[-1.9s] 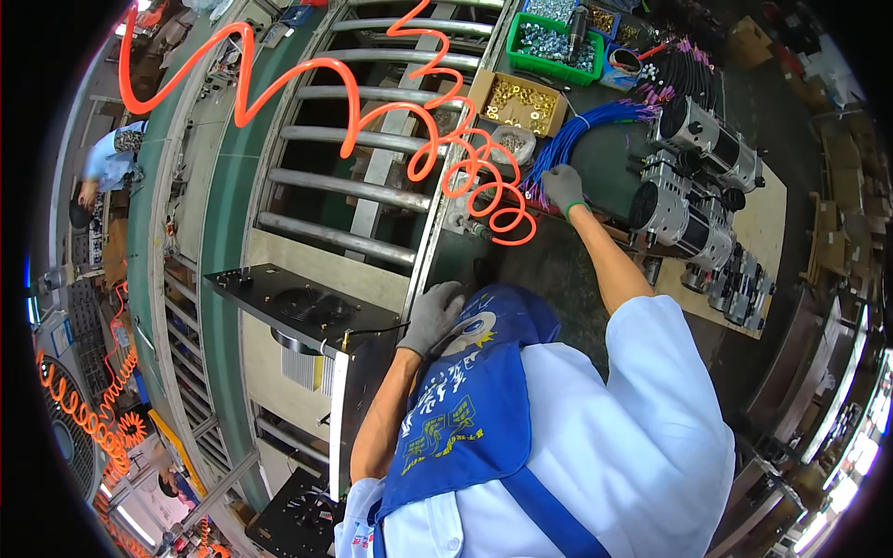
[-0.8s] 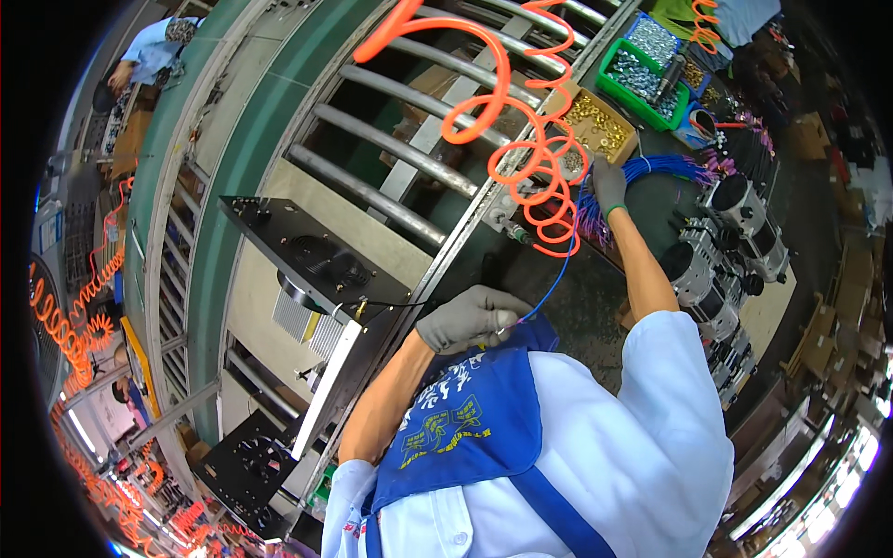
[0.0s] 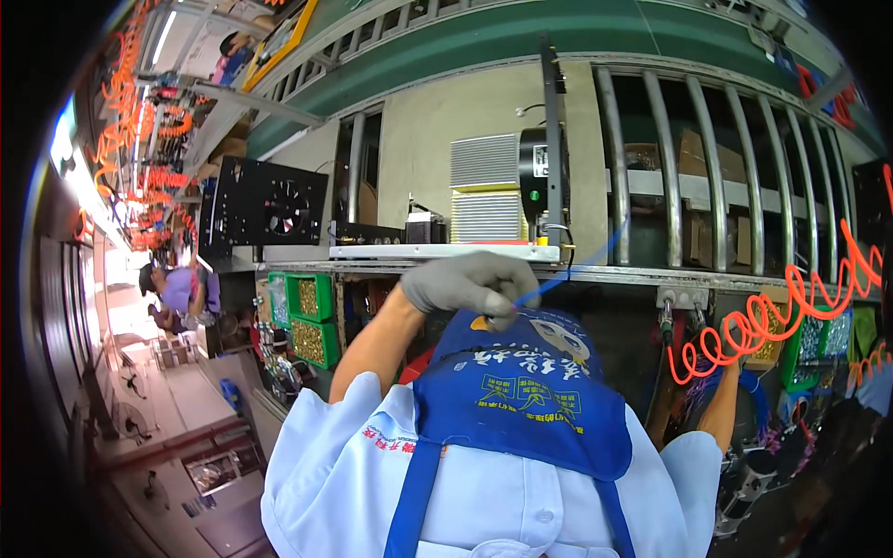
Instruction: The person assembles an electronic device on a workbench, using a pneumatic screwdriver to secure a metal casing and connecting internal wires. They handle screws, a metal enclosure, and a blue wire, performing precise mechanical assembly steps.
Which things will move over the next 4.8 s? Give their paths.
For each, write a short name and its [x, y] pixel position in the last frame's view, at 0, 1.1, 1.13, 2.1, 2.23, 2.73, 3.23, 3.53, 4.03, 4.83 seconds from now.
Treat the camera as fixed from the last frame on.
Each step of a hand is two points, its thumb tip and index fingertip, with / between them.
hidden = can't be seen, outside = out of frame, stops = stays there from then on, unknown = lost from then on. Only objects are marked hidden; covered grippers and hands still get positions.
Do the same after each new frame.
blue wire with pink terminals: [586, 262] [431, 173] [430, 172] [424, 186] [421, 187] [417, 185] [387, 176] [393, 183] stops
left hand: [507, 318]/[518, 312] [383, 214]/[388, 214] [382, 215]/[388, 215] [366, 241]/[369, 239] [366, 241]/[369, 238] [370, 232]/[371, 237] stops
right hand: [741, 320]/[746, 317] [656, 261]/[675, 254] [637, 230]/[655, 222] [371, 245]/[372, 249] [370, 249]/[372, 251] [406, 227]/[403, 222] [378, 237]/[381, 237] [370, 250]/[372, 255] [372, 253]/[374, 258] [371, 257]/[375, 262]

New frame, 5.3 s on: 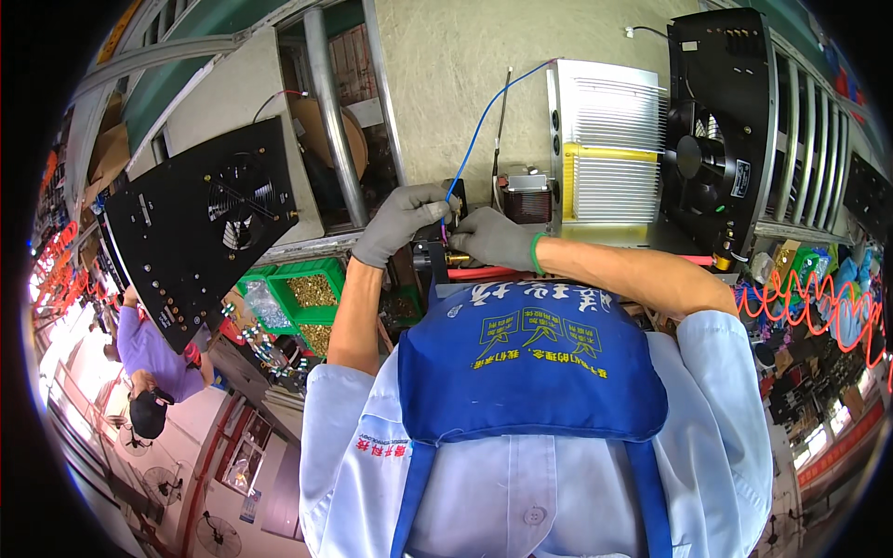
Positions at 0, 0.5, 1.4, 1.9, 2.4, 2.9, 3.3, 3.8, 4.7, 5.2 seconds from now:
right hand: [452, 244]/[459, 250] [446, 250]/[456, 250] [450, 242]/[463, 245] [452, 250]/[458, 247] [450, 248]/[462, 251] [452, 247]/[460, 243] [451, 246]/[457, 245] [451, 250]/[461, 250] [470, 246]/[464, 250] [456, 247]/[453, 245]

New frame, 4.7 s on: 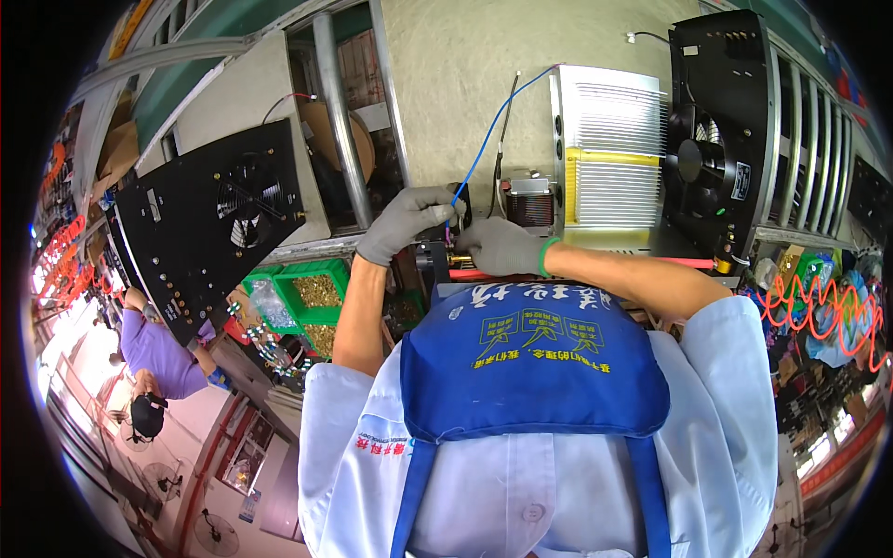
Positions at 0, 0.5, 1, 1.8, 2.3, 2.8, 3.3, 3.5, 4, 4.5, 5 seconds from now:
blue wire with pink terminals: [490, 131] [482, 125] [483, 121] [473, 129] [482, 124] [466, 141] [469, 120] [472, 125] [475, 121] [483, 115] [473, 125]
small silver wrench: hidden hidden hidden hidden hidden [485, 116] [459, 204] [452, 209] [471, 210] [504, 200] [512, 202]
left hand: [453, 213]/[460, 213] [450, 210]/[458, 211] [446, 202]/[457, 201] [472, 201]/[478, 190] [483, 222]/[489, 222] [456, 205]/[469, 218] [451, 192]/[465, 196] [454, 195]/[465, 194] [462, 179]/[471, 181] [484, 172]/[489, 158] [447, 163]/[446, 166]
right hand: [472, 248]/[466, 253] [458, 250]/[455, 247] [467, 248]/[454, 238] unknown

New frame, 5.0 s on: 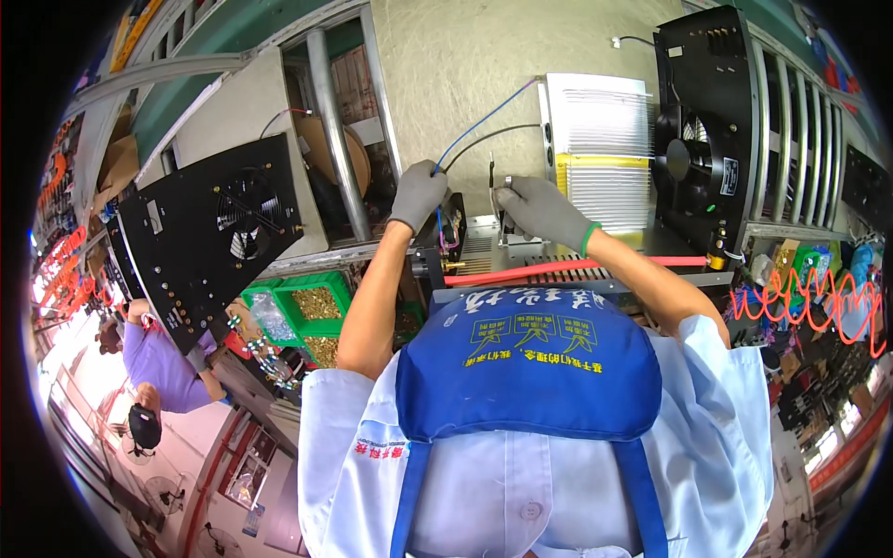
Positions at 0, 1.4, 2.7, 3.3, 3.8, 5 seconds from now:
blue wire with pink terminals: [465, 135] [481, 144] [448, 125] [452, 131] stops
small silver wrench: [504, 209] [460, 221] [459, 204] [437, 219] [453, 219] [447, 214]
left hand: [441, 174]/[440, 177] [454, 206]/[455, 208] [433, 207]/[447, 215] [428, 209]/[442, 219] [432, 211]/[443, 222] [432, 210]/[438, 229]
right hand: [499, 191]/[510, 211] [455, 215]/[470, 220] [454, 186]/[460, 205] [429, 224]/[441, 218] [452, 197]/[455, 215] [444, 197]/[447, 217]

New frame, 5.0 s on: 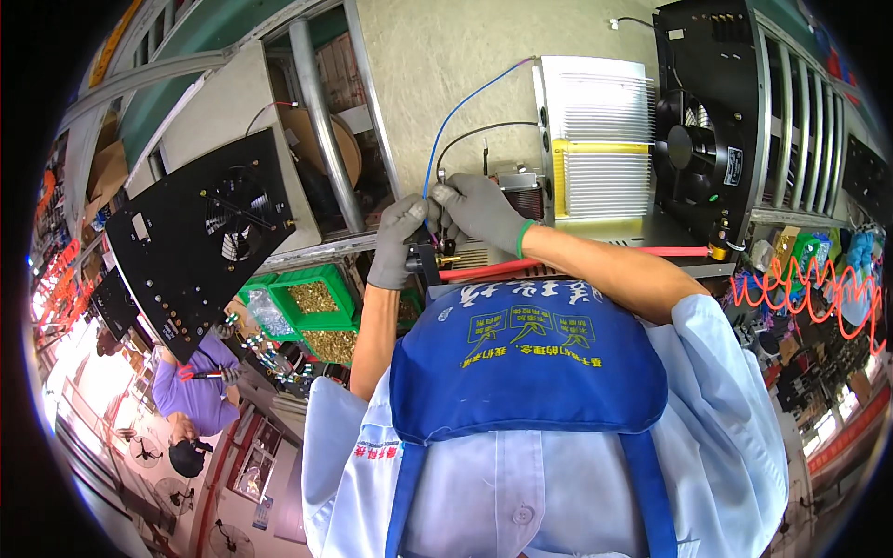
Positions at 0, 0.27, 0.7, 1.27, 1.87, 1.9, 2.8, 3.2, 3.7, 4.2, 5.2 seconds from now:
blue wire with pink terminals: [442, 124] [445, 125] [440, 124] [445, 123] [454, 124] [454, 125] [459, 117] [458, 115] [461, 132] [449, 125] [405, 160]
small silver wrench: [441, 206] [443, 204] [442, 206] [425, 220] [424, 217] [424, 218] [445, 177] hidden hidden hidden hidden
left hand: [424, 203]/[432, 222] [424, 204]/[430, 222] [424, 203]/[439, 214] [422, 205]/[442, 209] [421, 207]/[436, 210] [422, 207]/[437, 210] [431, 206]/[442, 220] [438, 189]/[450, 191] [447, 184]/[442, 172] [431, 159]/[432, 155] [428, 111]/[424, 97]
right hand: [437, 189]/[441, 209] [439, 186]/[443, 207] [432, 193]/[442, 195] [423, 233]/[433, 216] [420, 230]/[428, 215] [421, 227]/[429, 213] [437, 160]/[446, 158] unknown

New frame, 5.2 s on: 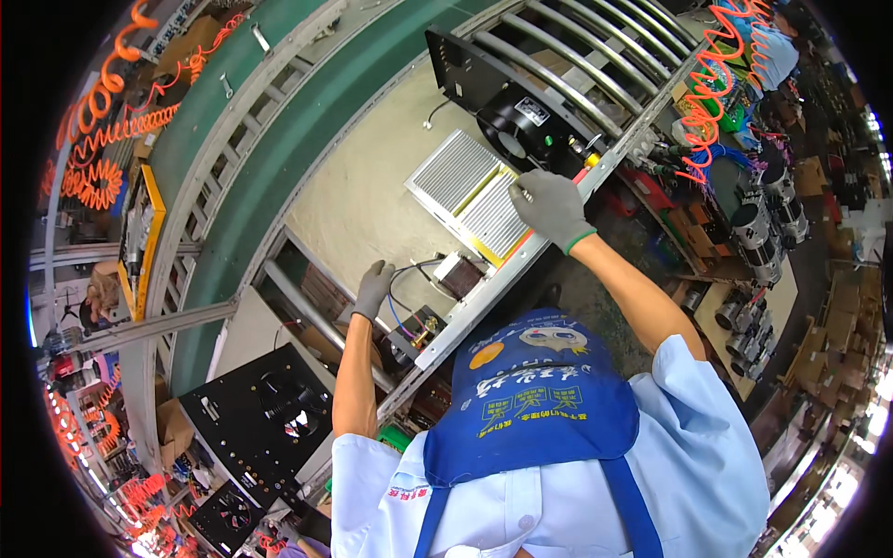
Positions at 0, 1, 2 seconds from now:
blue wire with pink terminals: [392, 307] hidden [409, 269]
left hand: [387, 266]/[382, 260] [464, 103]/[466, 111] [488, 200]/[508, 177]
right hand: [515, 188]/[523, 191] [637, 307]/[639, 302] [613, 362]/[609, 362]

